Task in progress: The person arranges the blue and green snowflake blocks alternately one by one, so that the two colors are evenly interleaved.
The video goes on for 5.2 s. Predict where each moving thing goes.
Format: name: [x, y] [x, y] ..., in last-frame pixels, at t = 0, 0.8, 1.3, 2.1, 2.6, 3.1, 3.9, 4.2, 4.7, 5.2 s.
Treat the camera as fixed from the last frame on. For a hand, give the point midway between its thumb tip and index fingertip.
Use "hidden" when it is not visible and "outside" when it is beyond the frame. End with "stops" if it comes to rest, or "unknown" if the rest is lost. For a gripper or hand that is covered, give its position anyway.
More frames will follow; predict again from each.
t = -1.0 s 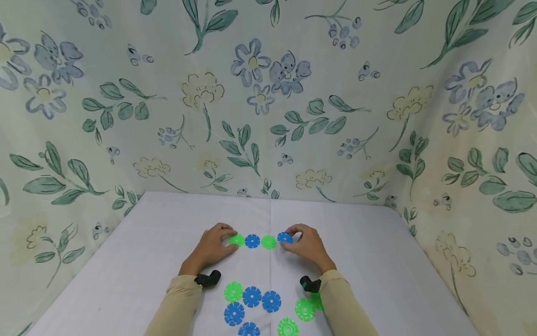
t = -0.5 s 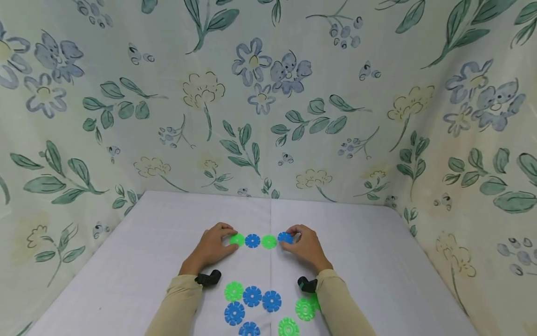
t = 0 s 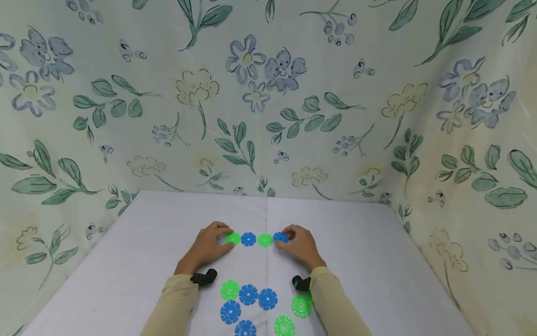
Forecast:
right hand: [284, 240] [284, 241] [283, 242] [283, 241] [292, 239] [302, 245] [317, 268] [317, 278] [316, 293] [318, 298]

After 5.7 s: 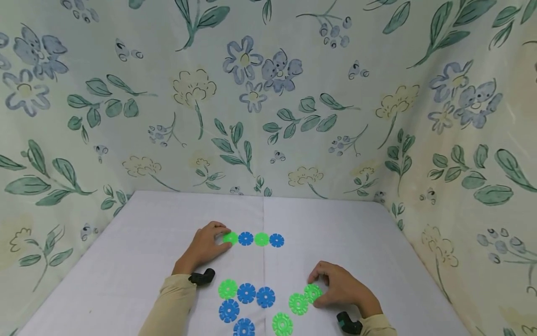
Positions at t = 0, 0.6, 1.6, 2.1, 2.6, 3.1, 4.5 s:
green snowflake block: [313, 294] [314, 293] [313, 293] [313, 293] [313, 289] [313, 279] [310, 248]
right hand: [316, 295] [316, 297] [314, 298] [314, 300] [314, 294] [315, 282] [311, 251]

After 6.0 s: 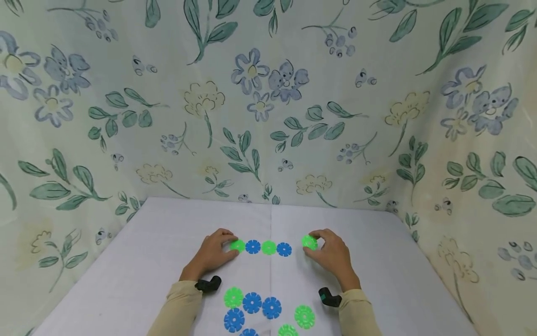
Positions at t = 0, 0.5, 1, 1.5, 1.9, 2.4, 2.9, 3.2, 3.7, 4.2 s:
green snowflake block: [310, 244] [308, 244] [303, 248] [301, 249] stops
right hand: [311, 244] [310, 245] [306, 248] [303, 250] [303, 251] [303, 251] [303, 252] [302, 253] [303, 253] [305, 245]

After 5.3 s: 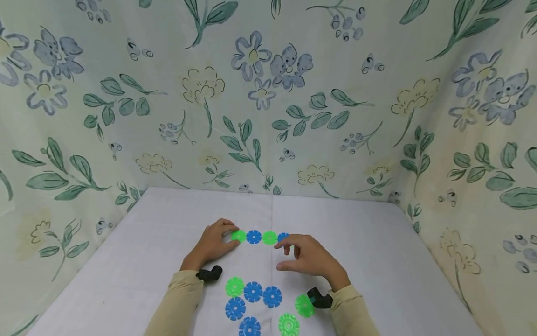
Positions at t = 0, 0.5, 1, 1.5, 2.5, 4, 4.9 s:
blue snowflake block: [272, 297] [272, 297] [272, 297] [271, 297] [272, 297] [271, 293] [274, 278]
right hand: [280, 260] [271, 281] [272, 292] [273, 295] [274, 299] [272, 297] [277, 283]

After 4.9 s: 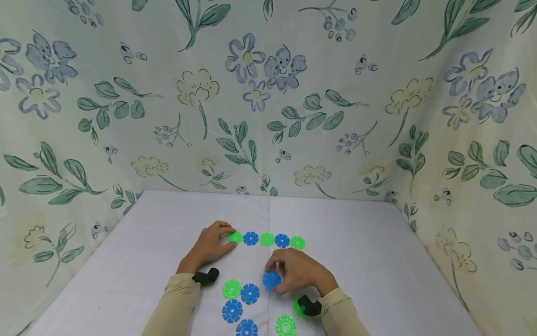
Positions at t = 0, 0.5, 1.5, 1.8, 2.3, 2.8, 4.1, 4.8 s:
blue snowflake block: [272, 280] [279, 266] [300, 236] [307, 232] [313, 233] [314, 240] stops
right hand: [274, 284] [282, 270] [302, 238] [310, 234] [317, 234] [318, 241] stops

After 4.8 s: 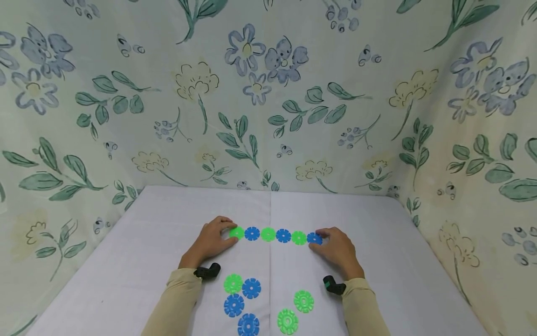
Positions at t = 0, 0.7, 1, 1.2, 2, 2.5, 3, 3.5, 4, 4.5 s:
left hand: [241, 233] [241, 232] [240, 231] [238, 235] [236, 264] [236, 284] stops
right hand: [319, 240] [314, 233] [310, 231] [304, 232] [266, 263] [253, 282] [253, 290] [253, 293] stops

